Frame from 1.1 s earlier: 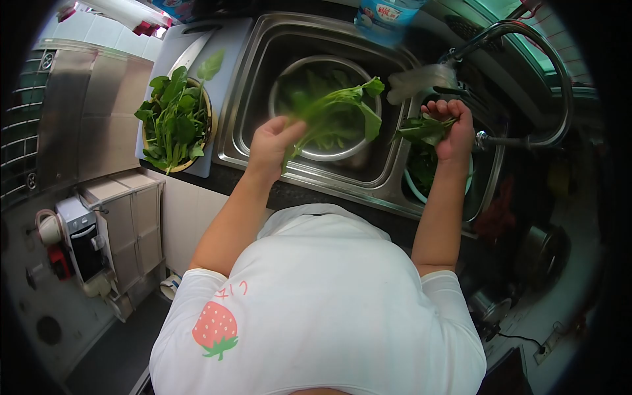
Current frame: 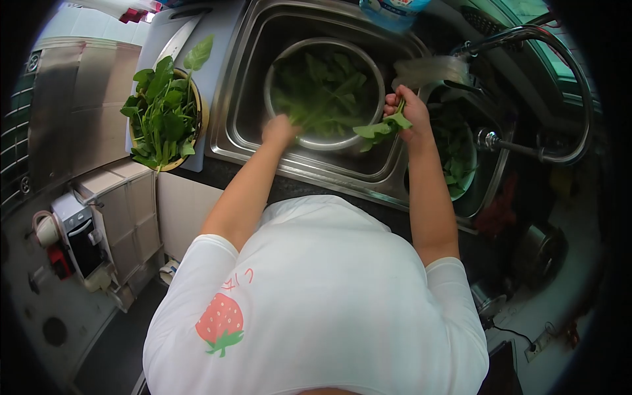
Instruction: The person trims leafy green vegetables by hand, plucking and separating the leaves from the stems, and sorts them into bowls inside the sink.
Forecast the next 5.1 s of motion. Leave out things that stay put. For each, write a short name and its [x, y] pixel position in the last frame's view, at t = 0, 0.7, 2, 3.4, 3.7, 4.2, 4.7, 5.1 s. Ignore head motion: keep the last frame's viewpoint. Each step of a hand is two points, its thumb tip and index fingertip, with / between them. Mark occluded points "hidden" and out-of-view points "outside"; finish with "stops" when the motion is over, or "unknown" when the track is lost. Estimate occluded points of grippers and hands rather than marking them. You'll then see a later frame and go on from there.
bunch of green stems with leaves: [301, 117] [305, 102] [293, 111] [250, 113] [243, 105] [242, 106] [233, 101] [236, 96]
handful of plucked green leaves: [385, 126] hidden [360, 148] [411, 133] [377, 171] [364, 176] [366, 137] [379, 123]
left hand: [299, 132]/[286, 126] [294, 130]/[288, 122] [298, 126]/[290, 120] [261, 112]/[250, 116] [244, 109]/[236, 112] [233, 102]/[235, 97] [233, 94]/[231, 99] [246, 93]/[239, 97]
right hand: [401, 85]/[399, 93] [347, 112]/[347, 101] [341, 117]/[339, 114] [420, 92]/[418, 94] [348, 143]/[327, 140] [331, 156]/[336, 153] [354, 111]/[354, 109] [349, 106]/[349, 109]

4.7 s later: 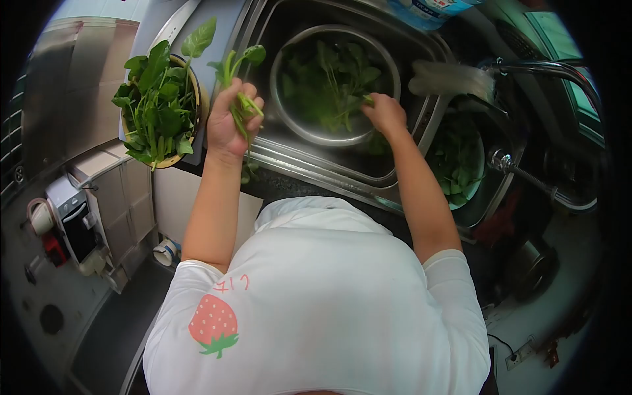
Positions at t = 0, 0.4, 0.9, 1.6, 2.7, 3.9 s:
bunch of green stems with leaves: [238, 97] [241, 90] [278, 100] [299, 109] [298, 120] [290, 112]
handful of plucked green leaves: [377, 138] [391, 123] [352, 146] [433, 116] hidden [390, 210]
leafy green sprig: [346, 87] [346, 87] [340, 85] [377, 89] [346, 113] [344, 115]
left hand: [238, 89]/[235, 94] [253, 86]/[245, 90] [295, 98]/[287, 102] [323, 136]/[317, 123] [315, 142]/[316, 125] [308, 127]/[314, 116]
right hand: [367, 110]/[368, 107] [361, 101]/[361, 104] [334, 110]/[338, 114] [364, 115]/[364, 106] [385, 126]/[387, 119] [354, 148]/[349, 152]

